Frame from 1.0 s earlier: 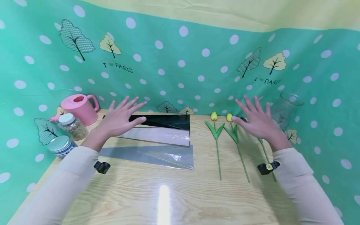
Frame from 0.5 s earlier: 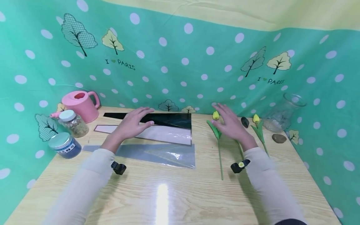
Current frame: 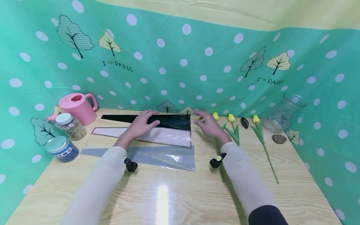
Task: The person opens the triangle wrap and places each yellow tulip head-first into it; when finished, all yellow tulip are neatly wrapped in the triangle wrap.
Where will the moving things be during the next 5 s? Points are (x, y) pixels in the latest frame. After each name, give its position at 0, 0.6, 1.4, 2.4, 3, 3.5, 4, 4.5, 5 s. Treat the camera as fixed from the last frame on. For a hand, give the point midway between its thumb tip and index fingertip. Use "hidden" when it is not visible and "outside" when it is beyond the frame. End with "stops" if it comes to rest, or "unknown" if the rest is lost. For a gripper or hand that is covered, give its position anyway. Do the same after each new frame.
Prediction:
black triangle flower wrap: (162, 121) (168, 121) (170, 121) stops
yellow tulip with green stem: (218, 134) (218, 134) (218, 134) (218, 134) (218, 134) (220, 138) (224, 131) (243, 117) (242, 112)
left hand: (157, 117) (163, 116) (169, 118) stops
right hand: (192, 116) (186, 122) (187, 118) (205, 118) (219, 146) (221, 147) (224, 144) (233, 126) (227, 114)

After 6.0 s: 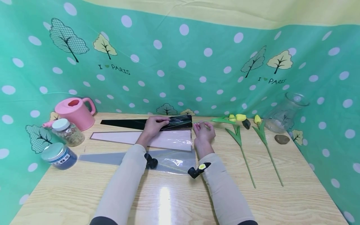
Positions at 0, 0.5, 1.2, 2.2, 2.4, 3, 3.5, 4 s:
yellow tulip with green stem: (215, 121) (212, 126) (210, 125) (209, 125) (206, 124) (193, 124) (184, 124) (185, 125)
right hand: (200, 122) (198, 122) (221, 114) (219, 123) (217, 123) (202, 123) (195, 124) (210, 124)

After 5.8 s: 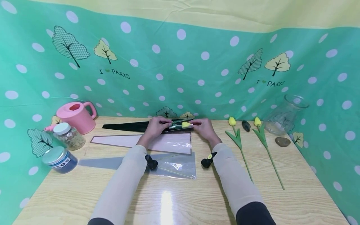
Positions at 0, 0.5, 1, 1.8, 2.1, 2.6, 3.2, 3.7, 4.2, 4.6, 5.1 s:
black triangle flower wrap: (172, 126) (171, 126) (171, 126) (155, 126) stops
left hand: (170, 123) (169, 123) (168, 123) (171, 133) (170, 138) (168, 141) (166, 141) stops
right hand: (187, 125) (193, 129) (186, 143) (186, 139) (186, 136) (186, 135) (185, 136) (186, 135) (225, 138) (246, 152) (244, 158)

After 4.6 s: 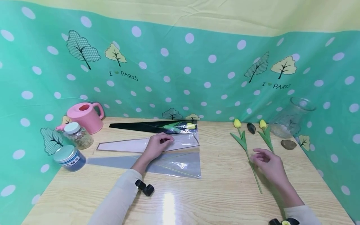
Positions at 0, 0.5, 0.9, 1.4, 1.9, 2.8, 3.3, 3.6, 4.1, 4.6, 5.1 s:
yellow tulip with green stem: (245, 148) (245, 148) (245, 145) (257, 136) (261, 133) (229, 138) (223, 142) (223, 142) (223, 142) (220, 143) (206, 144)
right hand: (251, 154) (250, 160) (251, 158) (252, 149) (246, 137) (213, 140) (227, 130) (244, 128) (243, 138) (239, 142) (225, 143)

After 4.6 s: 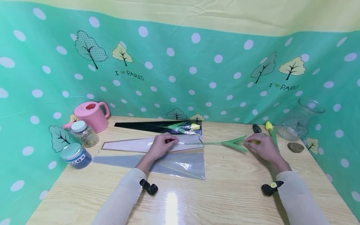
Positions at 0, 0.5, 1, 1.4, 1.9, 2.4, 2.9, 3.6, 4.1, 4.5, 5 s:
yellow tulip with green stem: (224, 144) (211, 144) (196, 145) (194, 145) (194, 145) (191, 144) (181, 145) (173, 145) (168, 145) stops
right hand: (244, 143) (230, 144) (215, 145) (212, 145) (224, 142) (222, 142) (211, 141) (203, 143) (203, 142) (207, 146) (201, 164)

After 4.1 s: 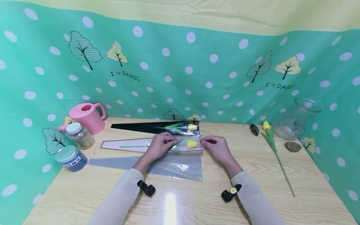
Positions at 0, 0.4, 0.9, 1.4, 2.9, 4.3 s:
left hand: (175, 142) (175, 142) (174, 142) (174, 142) (175, 162) (175, 164)
right hand: (200, 142) (205, 146) (198, 164) (197, 166) (199, 165) (194, 159)

